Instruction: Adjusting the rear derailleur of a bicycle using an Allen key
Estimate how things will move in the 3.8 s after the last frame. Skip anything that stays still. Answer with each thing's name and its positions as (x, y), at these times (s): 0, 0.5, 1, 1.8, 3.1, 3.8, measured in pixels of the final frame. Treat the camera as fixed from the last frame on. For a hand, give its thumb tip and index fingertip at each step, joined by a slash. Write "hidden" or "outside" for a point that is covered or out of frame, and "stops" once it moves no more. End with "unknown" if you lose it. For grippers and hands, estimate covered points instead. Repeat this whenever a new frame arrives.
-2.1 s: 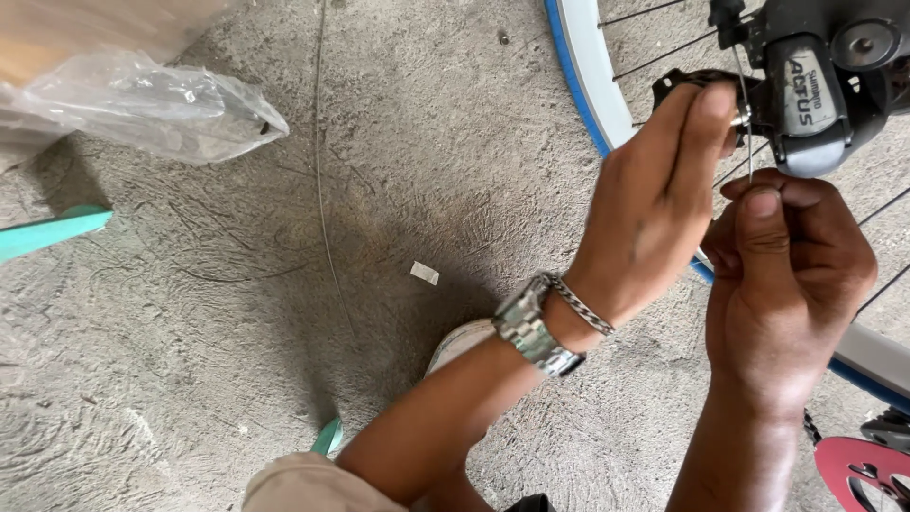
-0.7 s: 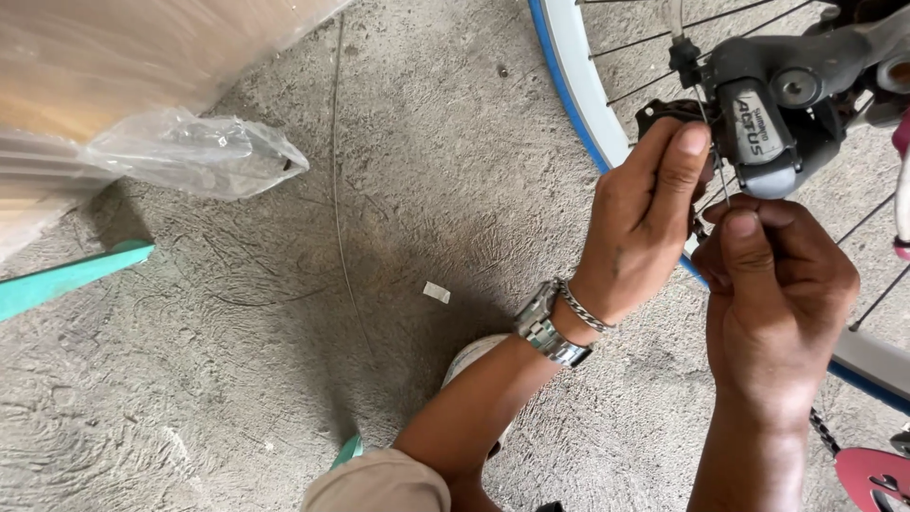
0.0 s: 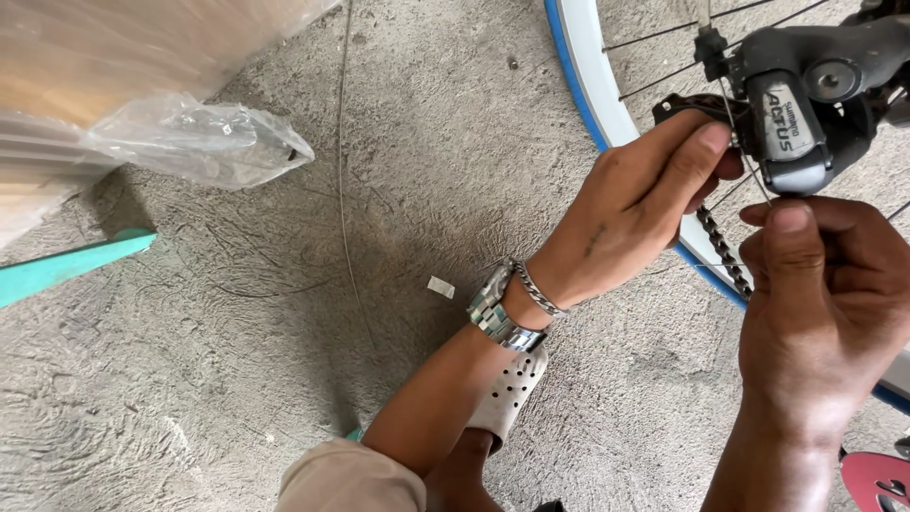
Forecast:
left hand: (713, 146)/(716, 185) (707, 177)/(716, 140) (710, 181)/(713, 148) (723, 146)/(736, 149) (648, 69)/(643, 51) (655, 140)/(658, 119)
right hand: (790, 203)/(769, 216) (785, 204)/(765, 215) (784, 214)/(770, 221) (757, 218)/(734, 193) (692, 111)/(675, 93) (715, 233)/(679, 209)

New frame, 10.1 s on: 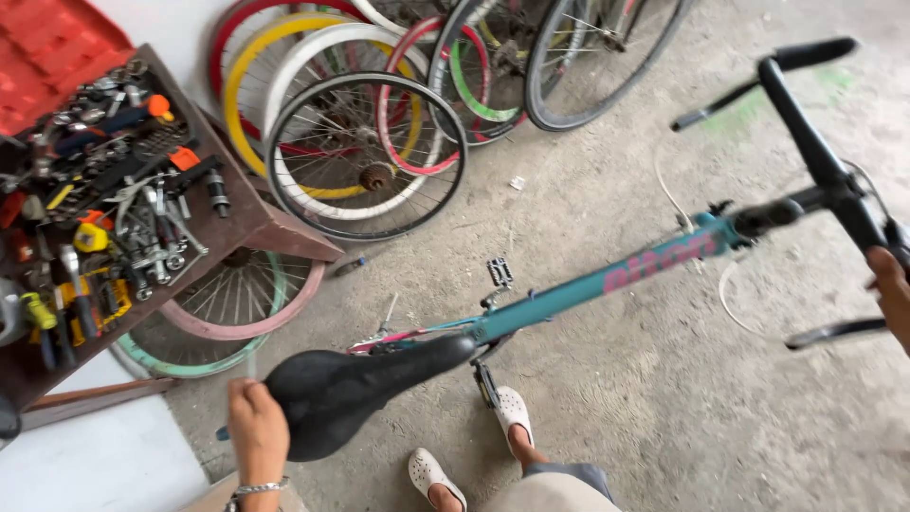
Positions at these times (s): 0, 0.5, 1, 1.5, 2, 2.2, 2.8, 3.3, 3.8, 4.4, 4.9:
teal and pink bicycle: (533, 310) (538, 300) (524, 288) (513, 280) (513, 284) (498, 281) stops
silver L-shaped Allen key: (252, 367) (215, 333) (185, 314) (163, 316) (126, 381) (242, 458) outside (401, 442) (414, 377) (424, 407) (368, 414)
left hand: (247, 388)/(259, 393) (216, 346)/(225, 348) (186, 328)/(198, 340) (170, 335)/(184, 333) (146, 408)/(159, 389) (270, 496)/(299, 486) outside (336, 436)/(335, 431) (374, 386)/(381, 389) (352, 403)/(356, 398) (350, 415)/(357, 411)
right hand: (876, 247)/(868, 280) (865, 267)/(880, 245) (832, 253)/(837, 244) (821, 245)/(844, 212) (847, 254)/(883, 210) (755, 320)/(735, 309) (387, 498)/(386, 483) (406, 424)/(399, 424) (418, 365)/(417, 361) (433, 395)/(427, 389) (373, 406)/(369, 405)

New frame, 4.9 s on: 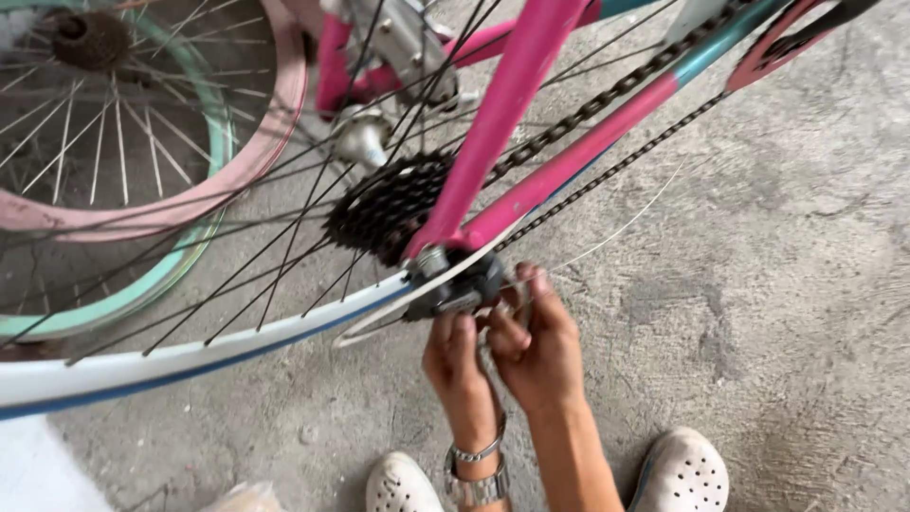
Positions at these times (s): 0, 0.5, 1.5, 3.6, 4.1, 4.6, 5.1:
silver L-shaped Allen key: (523, 306) (514, 338) (529, 284) (490, 311) (483, 318) (548, 283) (549, 283)
right hand: (535, 277)/(518, 278) (511, 293)/(499, 282) (522, 281)/(501, 292) (473, 299)/(463, 316) (467, 306)/(456, 320) (512, 270)/(503, 276) (520, 277)/(528, 260)

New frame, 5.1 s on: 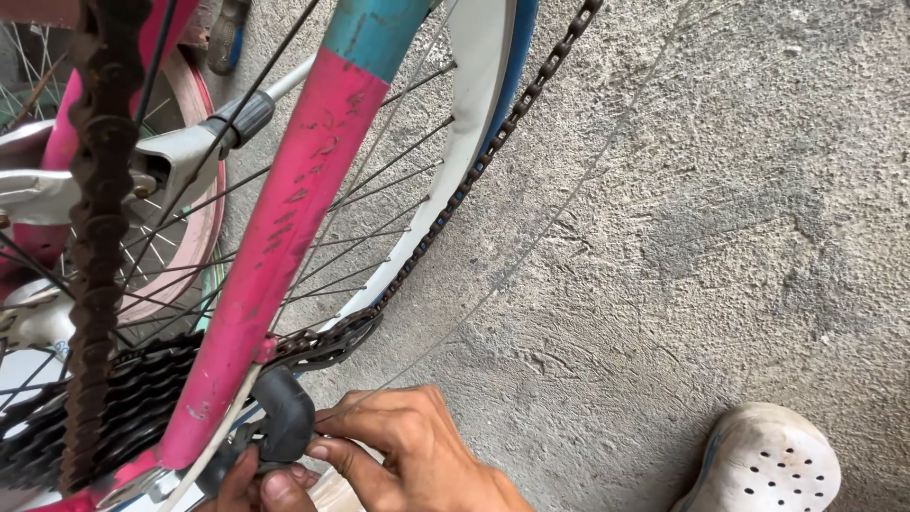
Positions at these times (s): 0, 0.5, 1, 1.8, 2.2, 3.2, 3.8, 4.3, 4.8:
silver L-shaped Allen key: (410, 389) (415, 384) (364, 426) (392, 431) (388, 439) (399, 430) (391, 432) (377, 433) (375, 436)
left hand: (273, 477)/(250, 454) (277, 482)/(250, 459) (317, 500)/(351, 498) (354, 436)/(354, 409) (352, 443)/(351, 413) (350, 430)/(350, 407) (356, 428)/(358, 410) (325, 435)/(349, 408) (318, 439)/(341, 425)
right hand: (316, 443)/(321, 417) (310, 449)/(316, 427) (334, 445)/(327, 437) (445, 382)/(433, 407) (443, 388)/(430, 414) (424, 460)/(419, 421) (393, 454)/(400, 412) (392, 461)/(389, 421) (396, 466)/(388, 418)

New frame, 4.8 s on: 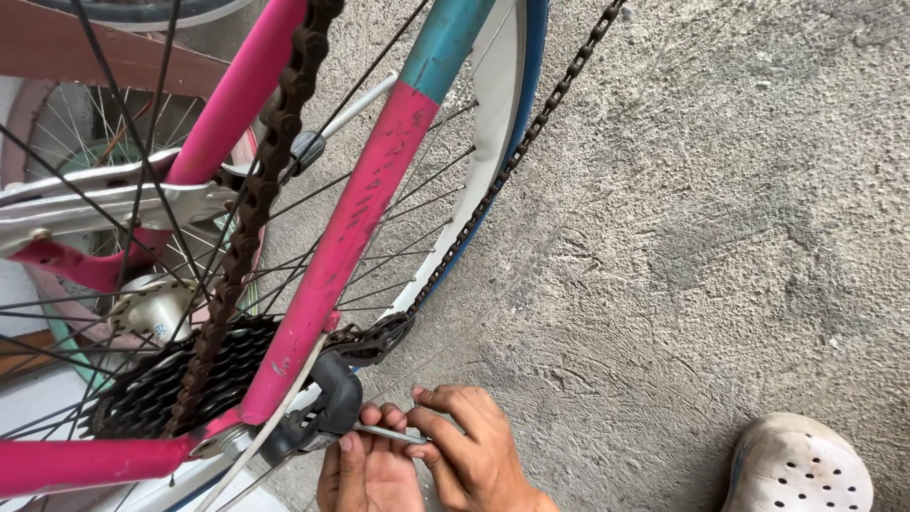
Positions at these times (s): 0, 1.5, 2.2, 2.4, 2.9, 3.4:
left hand: (346, 442)/(366, 430) (343, 432)/(365, 412) (342, 439)/(362, 413) (341, 438)/(362, 413) (302, 465)/(298, 440) (390, 436)/(417, 417)
right hand: (419, 453)/(411, 416) (415, 455)/(414, 457) (413, 451)/(416, 450) (416, 447)/(422, 448) (409, 452)/(409, 446) (426, 417)/(424, 425)

